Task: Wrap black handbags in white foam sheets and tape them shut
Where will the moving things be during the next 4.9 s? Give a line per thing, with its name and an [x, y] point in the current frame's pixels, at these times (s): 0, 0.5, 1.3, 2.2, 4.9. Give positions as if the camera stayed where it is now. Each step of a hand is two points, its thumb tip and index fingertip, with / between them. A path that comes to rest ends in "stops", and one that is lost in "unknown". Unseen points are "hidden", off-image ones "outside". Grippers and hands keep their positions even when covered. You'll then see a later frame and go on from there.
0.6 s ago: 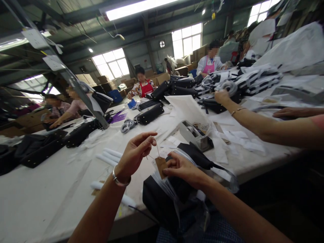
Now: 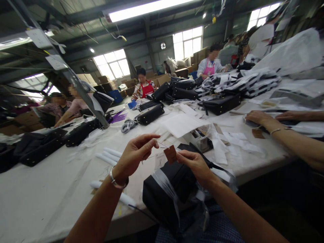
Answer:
brown hang tag with string: [171, 154] [177, 157] [182, 156] [199, 157] [166, 149]
left hand: [155, 141]/[159, 137] [159, 139]/[163, 133] [162, 142]/[163, 136] [200, 147]/[201, 142] unknown
right hand: [177, 155]/[172, 156] [181, 154]/[177, 156] [188, 155]/[185, 150] [197, 161]/[194, 154] [153, 137]/[151, 143]

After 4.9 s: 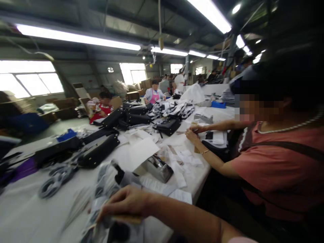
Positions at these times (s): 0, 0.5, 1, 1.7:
brown hang tag with string: [127, 219] [158, 237] outside outside
right hand: [105, 213]/[103, 218] [131, 224]/[132, 237] outside outside

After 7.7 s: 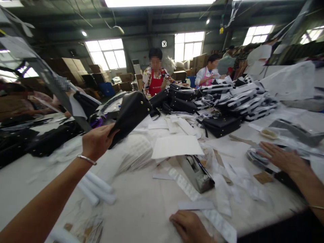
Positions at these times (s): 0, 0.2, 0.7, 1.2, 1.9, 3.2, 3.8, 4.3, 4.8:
black handbag with gold clasp: [129, 116] [119, 167] [139, 233] [136, 230] [139, 224] [145, 223] [145, 222] [150, 218] [163, 216]
left hand: [117, 131]/[114, 125] [103, 187]/[119, 175] outside/[143, 226] outside/[140, 221] outside/[144, 224] outside/[160, 232] outside/[159, 230] outside/[159, 232] [162, 204]/[156, 185]
right hand: [186, 209]/[183, 207] [172, 238]/[165, 235] outside/[154, 228] [141, 220]/[148, 214] [168, 237]/[153, 218] [188, 232]/[180, 223] [176, 203]/[176, 197] [181, 200]/[180, 202] [182, 203]/[181, 204]

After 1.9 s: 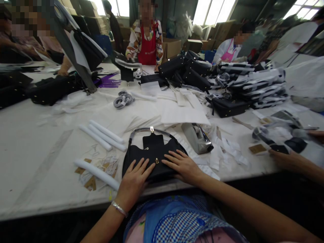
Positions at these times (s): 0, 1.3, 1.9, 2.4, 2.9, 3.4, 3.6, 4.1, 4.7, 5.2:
black handbag with gold clasp: [156, 161] [160, 161] [159, 161] [165, 159] [180, 156] [193, 175] [194, 179] [193, 179] [189, 190] [190, 190]
left hand: [145, 176]/[155, 164] [158, 182]/[166, 171] [157, 180]/[165, 170] [156, 181]/[165, 171] [172, 153]/[167, 141] [186, 170]/[181, 167] [184, 176]/[179, 172] [183, 178]/[178, 172] [186, 189]/[180, 178] [183, 191]/[176, 178]
right hand: [172, 174]/[163, 162] [188, 173]/[183, 167] [181, 155]/[180, 153] [187, 154]/[183, 156] [187, 155]/[185, 156] [189, 166]/[189, 168] [190, 168]/[189, 170] [194, 168]/[195, 158] [186, 182]/[184, 180] [188, 180]/[188, 187]

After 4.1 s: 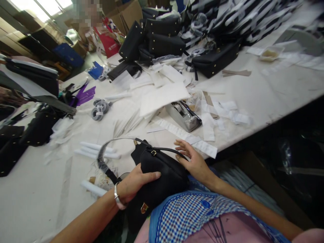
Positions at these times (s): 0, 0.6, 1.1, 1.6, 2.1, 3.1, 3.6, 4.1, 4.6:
black handbag with gold clasp: [154, 183] [155, 190] [155, 190] [155, 191] [154, 193] [134, 155] [131, 189] [139, 174] [139, 168]
left hand: [161, 175]/[161, 166] [165, 184]/[166, 171] [164, 186]/[163, 171] [161, 188]/[161, 174] [160, 191]/[161, 176] [164, 164]/[167, 163] [172, 174]/[170, 162] unknown
right hand: [178, 155]/[178, 143] [170, 173]/[172, 170] [170, 172]/[175, 176] [169, 173]/[173, 178] [169, 173]/[173, 177] [169, 166]/[165, 156] [168, 162]/[164, 156] [167, 158]/[163, 157] [164, 156]/[162, 153]

